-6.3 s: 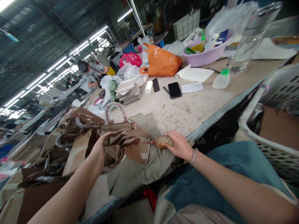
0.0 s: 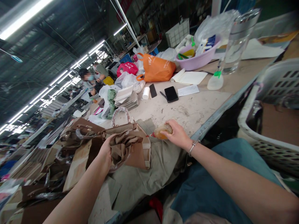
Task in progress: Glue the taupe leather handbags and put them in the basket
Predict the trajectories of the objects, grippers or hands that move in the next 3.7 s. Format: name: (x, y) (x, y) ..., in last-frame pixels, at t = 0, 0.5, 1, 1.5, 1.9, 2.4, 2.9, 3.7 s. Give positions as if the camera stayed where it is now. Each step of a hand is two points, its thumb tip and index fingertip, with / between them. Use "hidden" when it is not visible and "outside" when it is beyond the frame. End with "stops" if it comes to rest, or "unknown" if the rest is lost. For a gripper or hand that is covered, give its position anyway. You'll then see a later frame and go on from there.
right hand: (162, 131)/(165, 126) (162, 131)/(165, 126) (163, 128)/(167, 123) (162, 130)/(165, 126) (161, 133)/(164, 129) (162, 134)/(164, 129) (162, 135)/(163, 130) (166, 138)/(162, 135)

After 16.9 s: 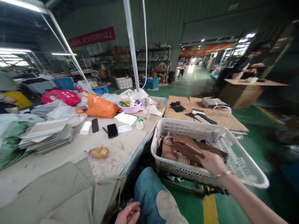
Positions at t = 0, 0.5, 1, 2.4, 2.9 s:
taupe leather handbag: (188, 150) (141, 185) outside outside outside

